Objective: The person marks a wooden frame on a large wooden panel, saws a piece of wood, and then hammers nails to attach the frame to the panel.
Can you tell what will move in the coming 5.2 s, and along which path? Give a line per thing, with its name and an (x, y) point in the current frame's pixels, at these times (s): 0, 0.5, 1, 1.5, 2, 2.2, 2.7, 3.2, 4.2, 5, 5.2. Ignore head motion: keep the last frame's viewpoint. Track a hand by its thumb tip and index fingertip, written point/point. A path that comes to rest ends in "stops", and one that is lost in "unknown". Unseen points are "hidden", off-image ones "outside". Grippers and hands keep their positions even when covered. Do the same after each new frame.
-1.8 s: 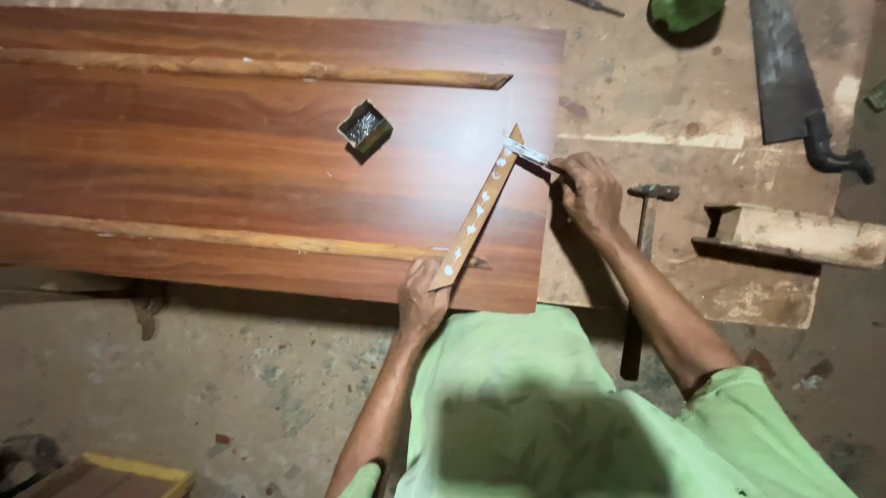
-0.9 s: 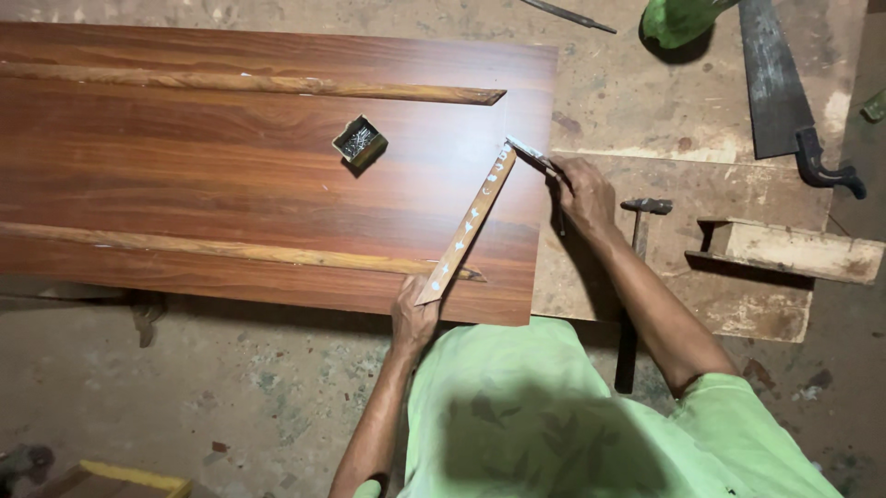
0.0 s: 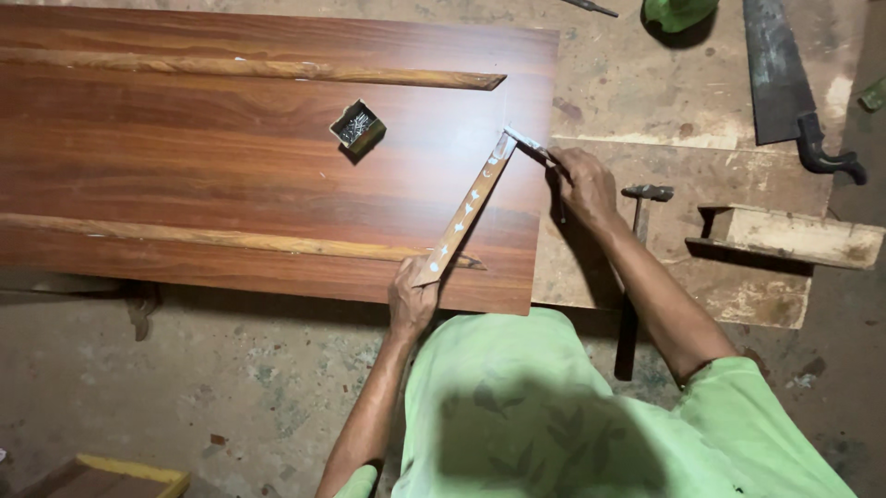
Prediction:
short mitered wooden molding strip: (467, 210) (473, 196) (477, 203) (477, 199) (477, 192) (473, 195) (508, 203) (545, 166) (465, 231) (441, 205) (445, 208)
flat glue spreader: (534, 149) (487, 256) (530, 184) (495, 237) (486, 268) (549, 194) outside hidden hidden hidden hidden
left hand: (431, 268)/(434, 258) (449, 260)/(453, 248) (463, 255)/(459, 241) (461, 247)/(464, 239) (462, 247)/(460, 239) (451, 244)/(450, 239) (444, 259)/(449, 246) (490, 230)/(489, 220) (470, 251)/(499, 225) (446, 231)/(458, 235) (444, 232)/(455, 237)
right hand: (552, 165)/(550, 152) (531, 282)/(508, 256) (556, 210)/(549, 191) (534, 265)/(517, 240) (532, 286)/(514, 265) (576, 233)/(573, 211) (767, 23)/(757, 0) (696, 52)/(690, 35) (479, 280)/(511, 263) (436, 270)/(452, 252) (434, 272)/(452, 255)

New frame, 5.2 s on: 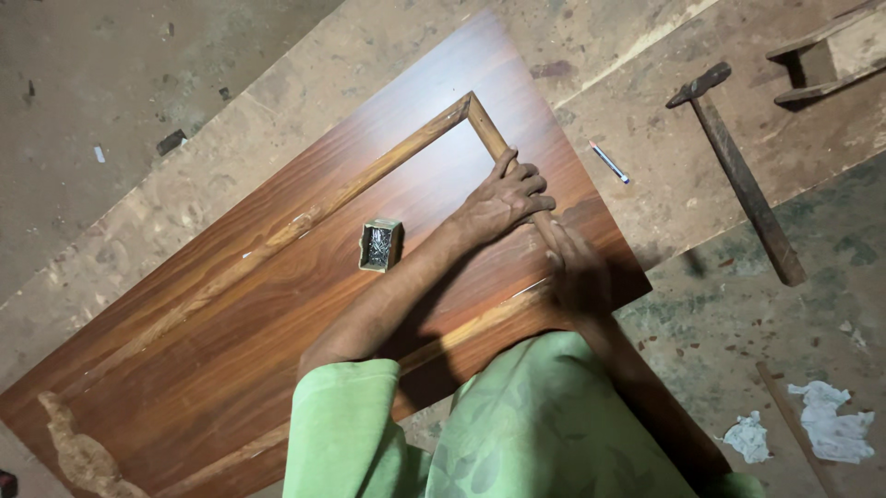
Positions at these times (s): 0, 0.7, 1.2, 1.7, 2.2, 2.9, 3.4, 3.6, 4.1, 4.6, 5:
short mitered wooden molding strip: (526, 190) (539, 173) (546, 166) (547, 163) (549, 169) (542, 168) stops
hammer with wooden handle: (743, 177) (743, 177) (743, 177) (743, 177) (743, 177) (762, 188) (695, 247) (644, 294) (605, 287) (605, 294) (616, 290)
left hand: (535, 208)/(548, 204) (538, 215)/(557, 197) (537, 215)/(559, 196) (539, 215)/(559, 195) (542, 224)/(560, 195) (548, 231)/(562, 200) (558, 224)/(567, 190) (557, 218)/(565, 187) (554, 211)/(557, 179) stops
right hand: (551, 249)/(556, 223) (619, 262)/(630, 236) (606, 268)/(618, 243) (599, 262)/(608, 245) (594, 268)/(598, 256) (738, 192)/(780, 177) (699, 271)/(725, 247) (654, 310)/(676, 289) (616, 319)/(626, 290) (624, 313)/(632, 290) (625, 310)/(632, 290)

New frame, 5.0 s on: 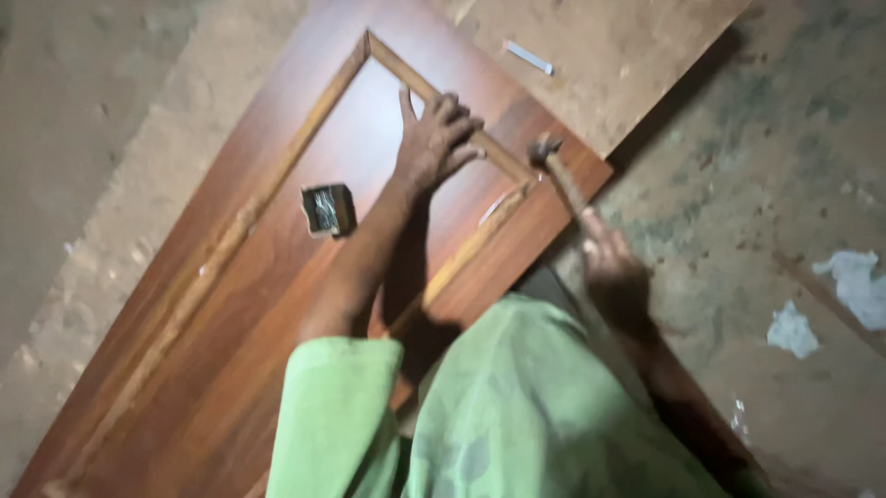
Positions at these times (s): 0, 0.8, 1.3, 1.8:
hammer with wooden handle: (586, 216) (474, 128) (443, 106) (409, 110)
right hand: (588, 233)/(590, 210) (542, 172)/(544, 131) (513, 133)/(508, 100) (490, 131)/(477, 97)

